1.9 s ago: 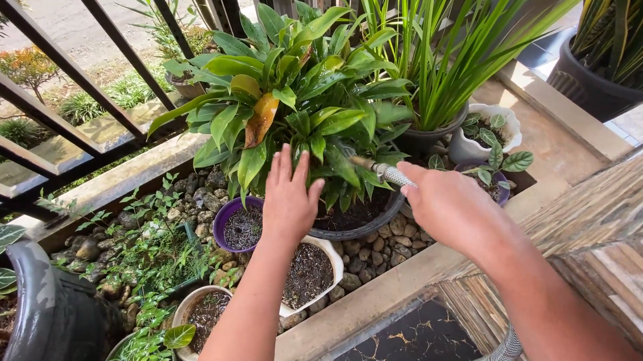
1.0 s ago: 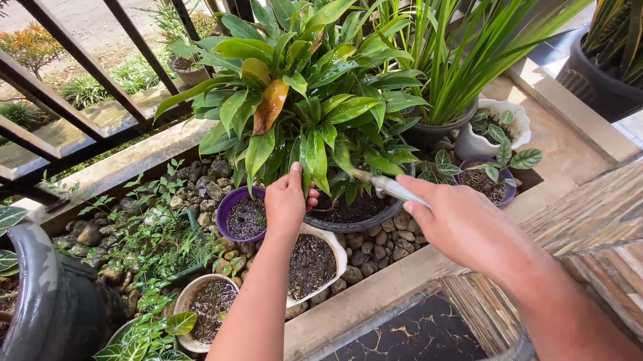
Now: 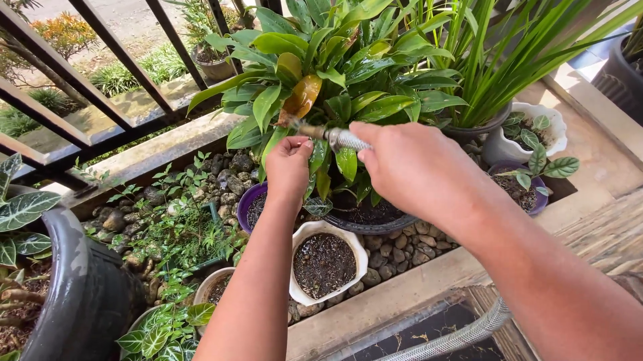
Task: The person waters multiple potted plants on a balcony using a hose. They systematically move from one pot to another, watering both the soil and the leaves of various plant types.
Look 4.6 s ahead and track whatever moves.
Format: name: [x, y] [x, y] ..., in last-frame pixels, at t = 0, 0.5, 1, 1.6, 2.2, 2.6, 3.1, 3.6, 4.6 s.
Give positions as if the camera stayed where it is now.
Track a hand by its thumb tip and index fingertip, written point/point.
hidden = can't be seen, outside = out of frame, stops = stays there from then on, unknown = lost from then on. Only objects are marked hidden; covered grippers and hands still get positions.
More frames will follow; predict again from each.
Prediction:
braided silver hose with brass nozzle: [342, 138] [355, 85] [338, 118] [397, 117] [407, 200] [473, 172] [482, 202] [491, 178] [526, 186]
left hand: [309, 144]/[310, 143] [306, 136]/[299, 162] [269, 93]/[238, 79] [319, 139]/[305, 125] [343, 182]/[329, 155] [381, 189]/[375, 187] [413, 222]/[409, 210] [390, 239]/[396, 224] [384, 241]/[392, 224]
right hand: [367, 155]/[355, 139] [382, 110]/[365, 104] [366, 148]/[348, 118] [413, 138]/[411, 108] [427, 227]/[421, 203] [481, 185]/[478, 171] [500, 226]/[492, 199] [496, 202]/[494, 180] [522, 197]/[539, 191]

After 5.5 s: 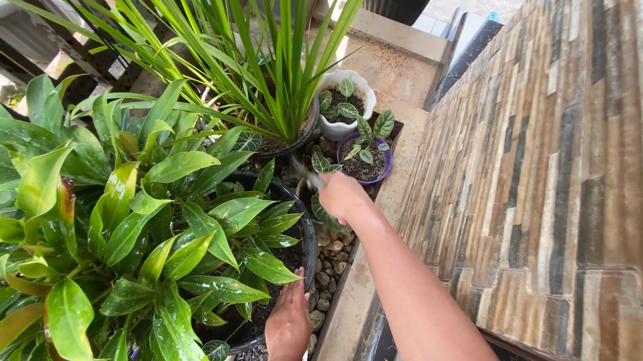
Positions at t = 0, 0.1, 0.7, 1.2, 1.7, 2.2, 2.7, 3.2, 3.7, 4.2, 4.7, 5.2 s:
braided silver hose with brass nozzle: [316, 182] [307, 159] [309, 137] [319, 159] [310, 139] [282, 149] [313, 133] [320, 153] [217, 329] outside outside [289, 294]
left hand: [307, 295]/[299, 272] [306, 295]/[299, 271] [306, 293]/[302, 269] [307, 290]/[302, 266] [294, 311]/[278, 289] [275, 337]/[260, 319] [266, 323]/[253, 304] [164, 349]/[149, 328] [165, 323]/[88, 320] [189, 328]/[122, 323] [208, 338]/[149, 332] outside
right hand: [327, 191]/[319, 176] [314, 172]/[308, 151] [316, 156]/[318, 132] [327, 181]/[326, 150] [319, 159]/[321, 130] [292, 173]/[291, 137] [323, 155]/[320, 126] [339, 176]/[330, 145] [259, 348]/[223, 305] outside/[245, 355] outside/[256, 348] [318, 315]/[293, 274]

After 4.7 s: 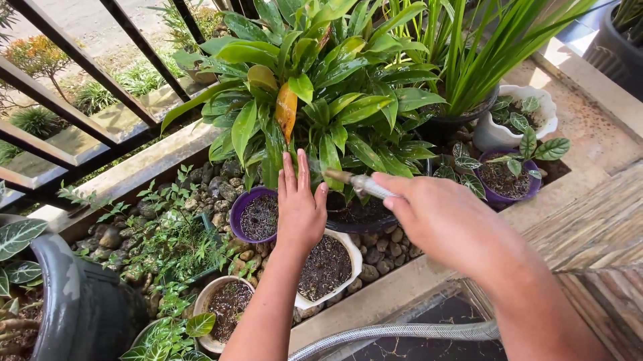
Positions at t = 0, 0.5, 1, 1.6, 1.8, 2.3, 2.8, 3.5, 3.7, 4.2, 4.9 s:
braided silver hose with brass nozzle: [371, 187] [420, 156] [311, 81] [369, 147] [382, 165] [370, 93] [383, 150] [409, 180] [412, 202] [449, 218] [463, 210]
left hand: [323, 182]/[299, 149] [312, 184]/[266, 177] [266, 96]/[227, 57] [317, 170]/[303, 130] [319, 177]/[310, 134] [328, 182]/[317, 136] [326, 180]/[318, 132] [356, 196]/[337, 147] [352, 195]/[333, 157] [367, 208]/[347, 172] [382, 223]/[373, 206]
right hand: [391, 202]/[373, 178] [436, 177]/[428, 151] [333, 102]/[311, 99] [390, 171]/[373, 146] [400, 183]/[384, 161] [385, 118]/[371, 117] [404, 183]/[394, 148] [418, 208]/[414, 179] [426, 234]/[422, 196] [469, 244]/[458, 204] [479, 228]/[468, 214]

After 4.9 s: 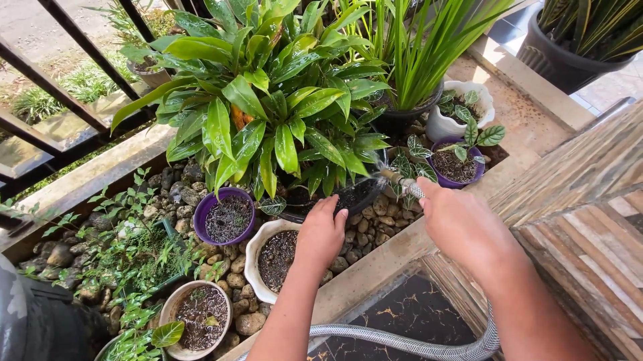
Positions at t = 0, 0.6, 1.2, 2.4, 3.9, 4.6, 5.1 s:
braided silver hose with brass nozzle: [414, 190] [392, 183] [377, 210] [371, 184] [412, 84] [401, 189] [407, 170]
left hand: [345, 211]/[337, 196] [332, 149]/[341, 159] [297, 191]/[300, 196] [333, 194]/[332, 184] [388, 254]/[381, 260] unknown
right hand: [428, 203]/[419, 194] [408, 205]/[398, 171] [395, 231]/[385, 198] [387, 203]/[375, 171] [414, 95]/[424, 80] [393, 160]/[395, 165] [405, 184]/[407, 180]

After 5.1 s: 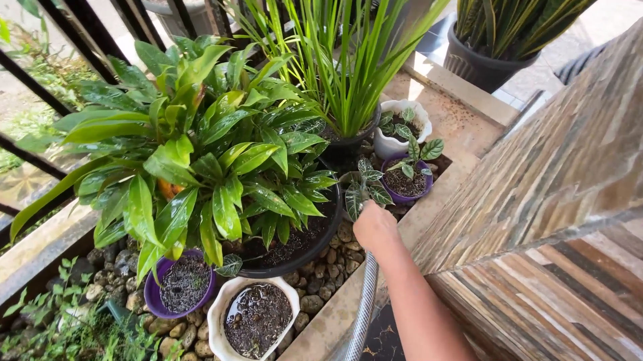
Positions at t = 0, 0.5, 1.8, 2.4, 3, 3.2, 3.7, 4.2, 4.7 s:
braided silver hose with brass nozzle: [366, 202] [372, 219] [318, 241] outside outside outside outside outside outside
right hand: [365, 217]/[368, 211] [375, 232]/[379, 216] [326, 247]/[317, 230] outside outside outside outside outside outside

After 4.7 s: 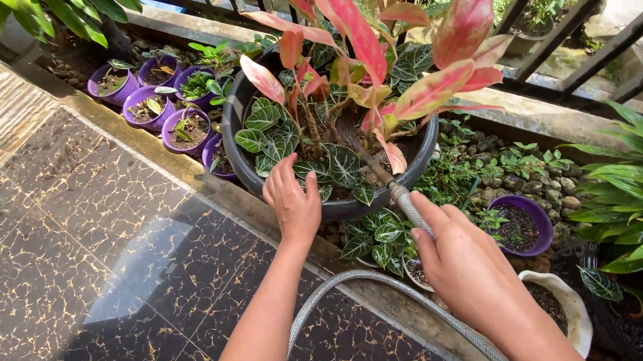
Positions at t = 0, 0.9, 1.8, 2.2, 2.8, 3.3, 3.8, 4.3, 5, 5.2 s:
braided silver hose with brass nozzle: [406, 203] [331, 171] [348, 163] [334, 130] [335, 139] [297, 111] [380, 151] [474, 144] [480, 165] [441, 195]
left hand: [309, 174]/[296, 156] [315, 162]/[294, 143] [313, 160]/[292, 135] [313, 163]/[296, 138] [314, 162]/[298, 140] [316, 161]/[298, 138] [317, 162]/[297, 141] [378, 180]/[353, 146] stops
right hand: [414, 229]/[417, 192] [342, 194]/[341, 158] [361, 190]/[355, 164] [345, 156]/[344, 124] [350, 158]/[345, 139] [308, 132]/[312, 123] [388, 178]/[395, 144] [480, 163]/[487, 134] [496, 182]/[489, 162] [456, 214]/[439, 192]

